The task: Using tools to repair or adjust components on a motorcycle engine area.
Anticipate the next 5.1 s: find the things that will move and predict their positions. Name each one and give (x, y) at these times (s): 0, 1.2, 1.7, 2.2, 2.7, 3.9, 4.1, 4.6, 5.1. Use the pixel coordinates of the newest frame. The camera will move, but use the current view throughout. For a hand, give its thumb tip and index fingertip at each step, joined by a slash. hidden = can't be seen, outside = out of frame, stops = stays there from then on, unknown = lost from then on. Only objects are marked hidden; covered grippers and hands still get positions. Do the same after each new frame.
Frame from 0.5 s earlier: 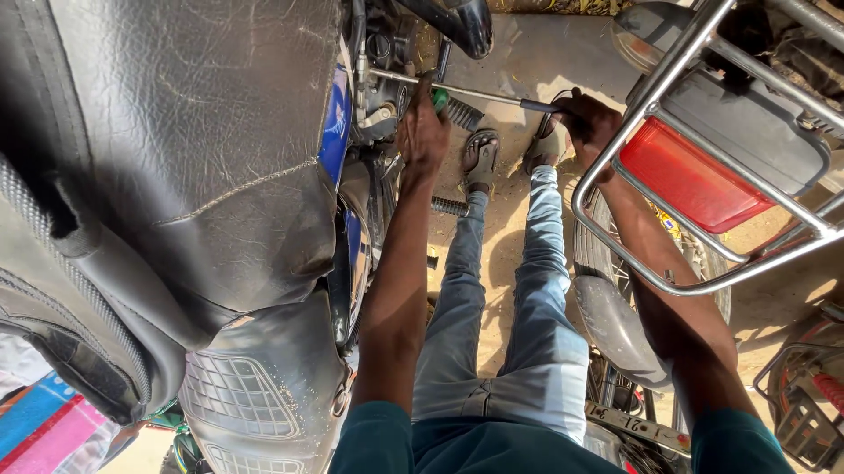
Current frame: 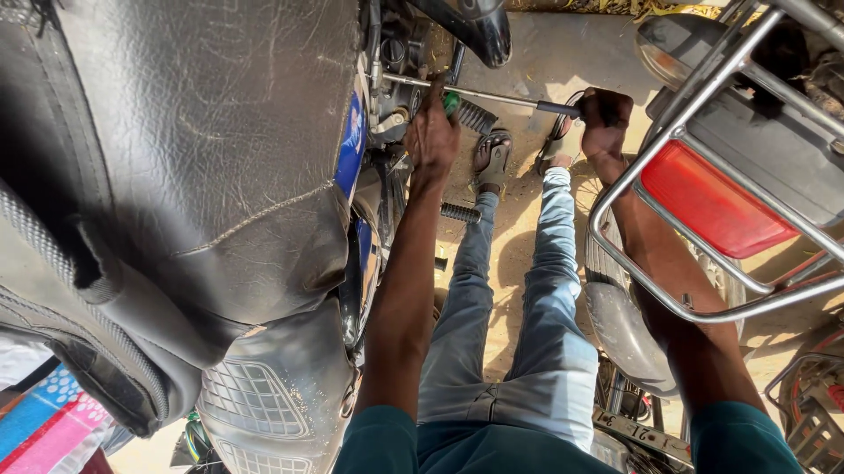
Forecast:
T-handle socket wrench with black grip: (512, 100) (510, 100) (514, 99) (506, 94) (503, 118) (488, 146) (483, 143) (461, 155) (434, 138)
green-handled screwdriver: (451, 103) (448, 100) (452, 96) (444, 94) (376, 124) (361, 136) (358, 139) (359, 148) (346, 143)
left hand: (448, 106)/(436, 72) (446, 107)/(434, 73) (451, 100)/(439, 70) (445, 108)/(432, 70) (384, 125)/(357, 118) (379, 147)/(363, 129) (378, 149)/(357, 126) (373, 134)/(361, 126) (364, 130)/(352, 120)
right hand: (580, 91)/(583, 113) (590, 83)/(584, 105) (593, 86)/(588, 105) (583, 86)/(579, 99) (577, 166)/(571, 166) (569, 190)/(566, 186) (565, 191)/(561, 186) (545, 182)/(542, 177) (526, 178)/(519, 164)

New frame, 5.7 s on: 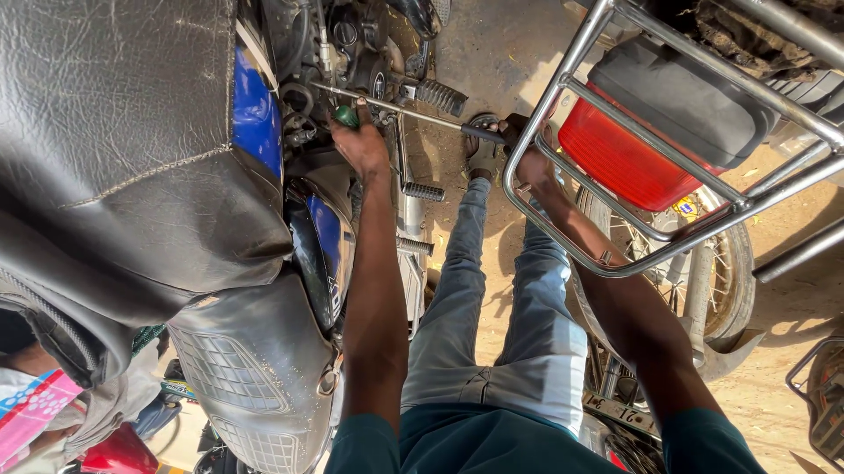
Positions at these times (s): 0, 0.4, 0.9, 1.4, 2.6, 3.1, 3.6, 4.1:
T-handle socket wrench with black grip: (422, 116) (451, 119) (468, 106) (463, 111) (439, 142) (440, 151) (428, 158) (418, 152)
green-handled screwdriver: (346, 116) (369, 112) (391, 103) (391, 108) (376, 137) (378, 158) (366, 171) (359, 170)
left hand: (364, 103)/(341, 98) (387, 104)/(356, 86) (403, 98)/(376, 76) (403, 106)/(371, 80) (389, 132)/(373, 109) (394, 149)/(375, 131) (380, 153)/(359, 134) (370, 144)/(348, 127)
right hand: (508, 137)/(506, 130) (529, 160)/(526, 144) (551, 113)/(545, 131) (538, 113)/(538, 130) (522, 149)/(518, 151) (534, 146)/(528, 157) (522, 150)/(524, 150) (508, 145)/(508, 149)

